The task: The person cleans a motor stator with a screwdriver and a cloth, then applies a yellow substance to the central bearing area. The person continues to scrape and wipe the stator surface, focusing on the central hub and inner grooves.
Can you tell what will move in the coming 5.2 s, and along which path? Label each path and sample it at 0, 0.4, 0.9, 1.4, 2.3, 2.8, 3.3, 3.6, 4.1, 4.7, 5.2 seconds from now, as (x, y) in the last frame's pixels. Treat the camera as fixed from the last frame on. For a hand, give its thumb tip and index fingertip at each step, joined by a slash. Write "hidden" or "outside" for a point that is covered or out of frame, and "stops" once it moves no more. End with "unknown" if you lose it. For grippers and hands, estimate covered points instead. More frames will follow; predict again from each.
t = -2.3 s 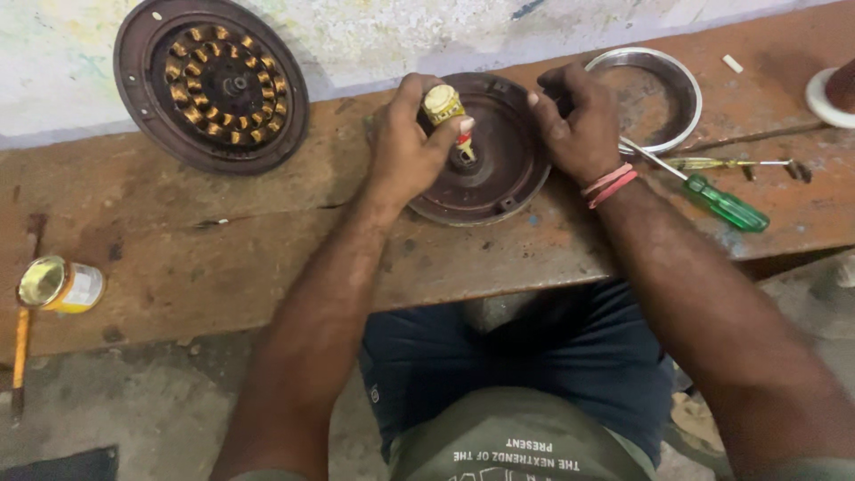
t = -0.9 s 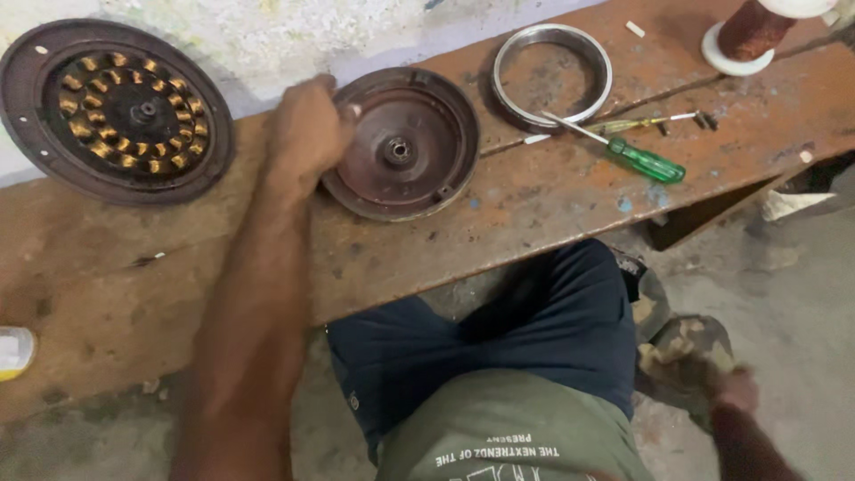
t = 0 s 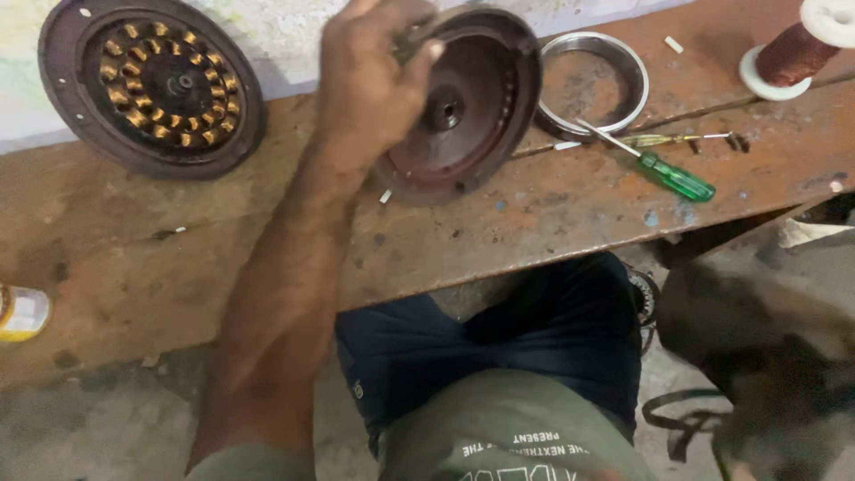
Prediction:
round maroon motor cover: (457, 107) (463, 98) (457, 78) (457, 95) (456, 94) (448, 95) (448, 93) (443, 91) (436, 96) (432, 98) (443, 94)
camouflage cloth: (761, 347) (529, 244) (520, 168) (555, 185) (549, 186) (550, 180) (556, 181) (618, 186) outside (676, 39) (676, 39)
green-handled screwdriver: (653, 166) (653, 166) (653, 166) (653, 166) (653, 166) (653, 166) (653, 166) (653, 166) (653, 166) (643, 180) (586, 137)
left hand: (432, 50)/(425, 14) (442, 67)/(460, 4) (430, 76)/(452, 6) (422, 74)/(450, 3) (419, 79)/(447, 12) (408, 74)/(435, 9) (403, 72)/(427, 7) (394, 61)/(415, 1) (396, 57)/(409, 7) (386, 61)/(398, 11) (399, 77)/outside
right hand: (807, 315)/(797, 311) (627, 207)/(630, 187) (433, 138)/(456, 96) (491, 142)/(483, 109) (485, 121)/(482, 93) (472, 149)/(461, 134) (453, 150)/(440, 121) (660, 134)/(666, 108) (709, 100)/(716, 86) (663, 199)/(668, 162) (642, 165)/(655, 124)

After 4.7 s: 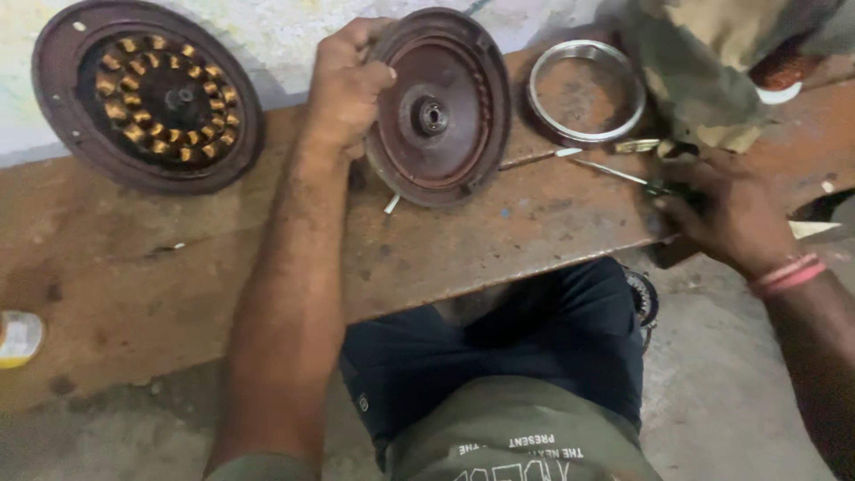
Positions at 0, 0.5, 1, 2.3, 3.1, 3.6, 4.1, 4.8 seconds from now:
round maroon motor cover: (436, 108) (448, 104) (454, 107) (453, 106) (453, 104) (449, 105) (447, 105) (456, 108)
green-handled screwdriver: (652, 186) (611, 147) (569, 129) (524, 100) (546, 121) (644, 128) (646, 187) (489, 157)
left hand: (391, 72)/(401, 24) (406, 88)/(427, 10) (405, 94)/(429, 14) (402, 90)/(424, 13) (400, 91)/(422, 10) (397, 85)/(418, 12) (396, 86)/(416, 14) (400, 90)/(423, 10)
right hand: (664, 203)/(668, 167) (649, 171)/(662, 132) (553, 173)/(565, 137) (528, 106)/(534, 93) (571, 121)/(563, 117) (657, 133)/(647, 105) (633, 206)/(665, 188) (486, 161)/(498, 144)

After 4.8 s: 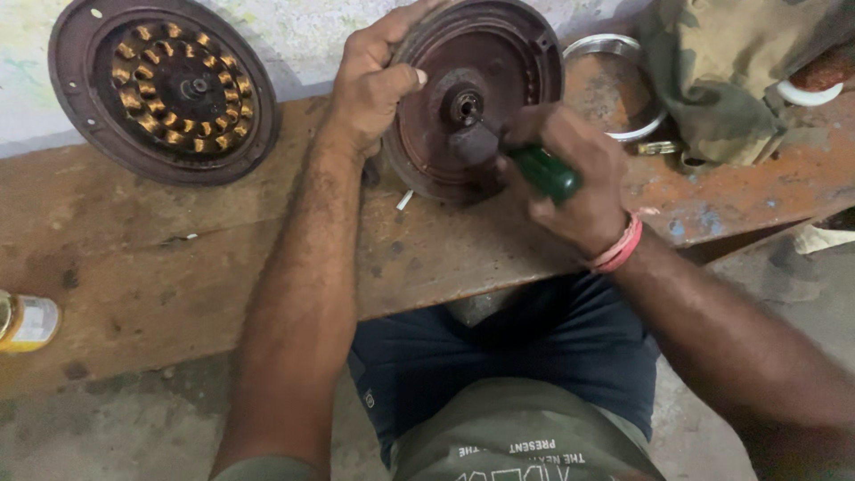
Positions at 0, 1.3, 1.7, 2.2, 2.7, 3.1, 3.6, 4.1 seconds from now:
green-handled screwdriver: (521, 154) (645, 183) (616, 206) (508, 184) (570, 108) (525, 147) (562, 110) (648, 175)
left hand: (416, 82)/outside (408, 79)/(434, 2) (410, 78)/(432, 3) (414, 82)/(439, 4) (410, 79)/outside (412, 80)/outside (409, 80)/(433, 1) (403, 76)/(425, 3)
right hand: (505, 156)/(518, 139) (640, 186)/(640, 161) (580, 192)/(587, 179) (499, 192)/(481, 172) (538, 96)/(552, 93) (496, 153)/(510, 128) (530, 107)/(545, 88) (633, 176)/(649, 145)

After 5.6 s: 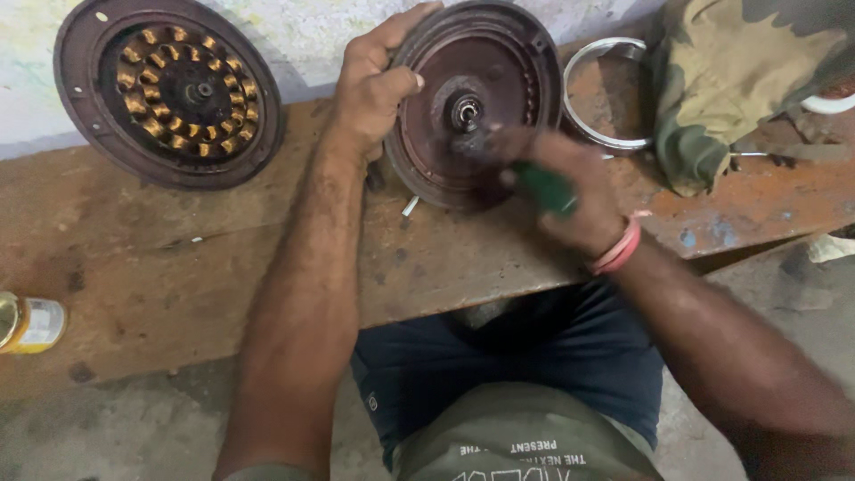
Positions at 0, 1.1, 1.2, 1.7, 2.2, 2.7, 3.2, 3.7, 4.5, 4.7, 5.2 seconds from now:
camouflage cloth: (741, 73) (741, 73) (741, 73) (741, 73) (741, 73) (741, 73) (741, 73) (741, 73) (741, 73) (741, 73) (799, 72)
green-handled screwdriver: (525, 172) (570, 97) (573, 124) (566, 133) (529, 109) (583, 141) (704, 211) outside (670, 433) stops
right hand: (526, 195)/(504, 152) (529, 97)/(537, 83) (547, 118)/(560, 97) (531, 140)/(533, 123) (503, 128)/(508, 107) (589, 143)/(584, 120) (676, 179)/(684, 169) outside (852, 258)/(819, 270) outside/(844, 103) outside

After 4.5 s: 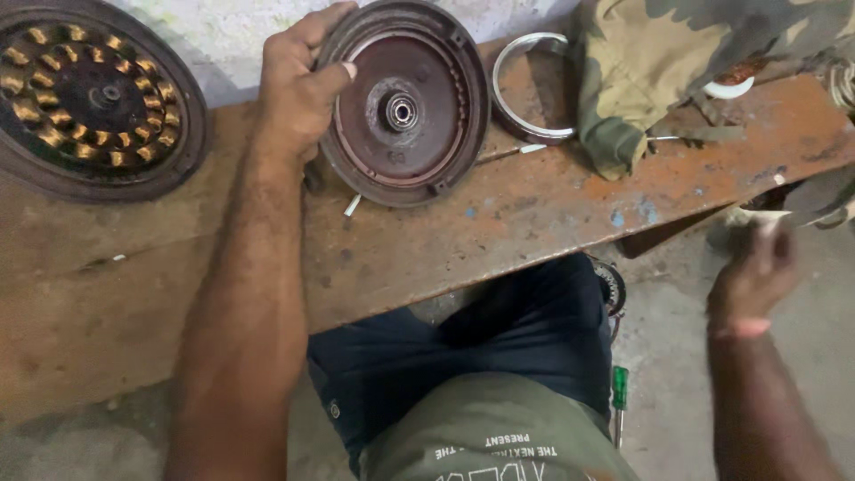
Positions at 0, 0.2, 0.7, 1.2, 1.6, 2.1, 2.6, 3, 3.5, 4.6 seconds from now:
round maroon motor cover: (402, 104) (402, 104) (404, 105) (409, 105) (402, 80) (397, 84) (402, 102) (403, 98) (410, 104) (399, 111)
camouflage cloth: (664, 60) (664, 60) (701, 60) (683, 143) (523, 176) (533, 163) (594, 132) (540, 161) (614, 125) (631, 173)
left hand: (350, 72)/(355, 13) (350, 73)/(353, 12) (354, 73)/(363, 10) (360, 72)/(372, 8) (358, 71)/(372, 6) (361, 70)/(373, 0) (358, 68)/outside (356, 70)/(364, 3) (356, 68)/(364, 6) (348, 61)/(353, 29)
right hand: (764, 229)/(740, 242) (760, 75)/(746, 89) (759, 74)/(759, 75) (548, 90)/(565, 76) (464, 171)/(473, 158) (455, 148)/(461, 135) (476, 92)/(483, 76) (463, 157)/(459, 137) (508, 77)/(507, 60) (556, 122)/(549, 107)

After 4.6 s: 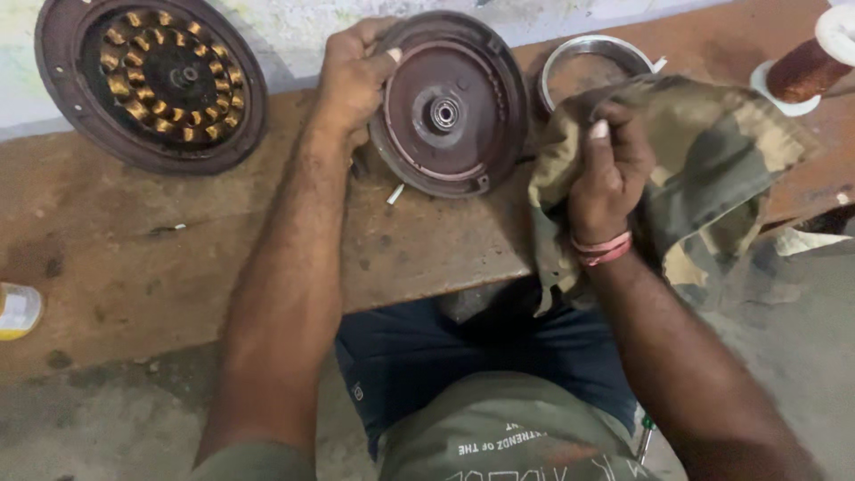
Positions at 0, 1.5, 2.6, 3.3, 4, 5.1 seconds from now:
round maroon motor cover: (448, 104) (467, 129) (467, 129) (467, 129) (477, 127) (480, 127)
camouflage cloth: (675, 180) (602, 185) (655, 300) (392, 289) (398, 289) (401, 290)
left hand: (404, 52)/(412, 22) (518, 148)/(530, 120) (518, 207)/(538, 179) (337, 254)/(329, 188) (452, 163)/(449, 146) (458, 165)/(446, 155)
right hand: (602, 126)/(597, 110) (564, 268)/(582, 200) (710, 229)/(702, 223) (441, 339)/(432, 278) (486, 220)/(488, 176) (484, 220)/(492, 186)

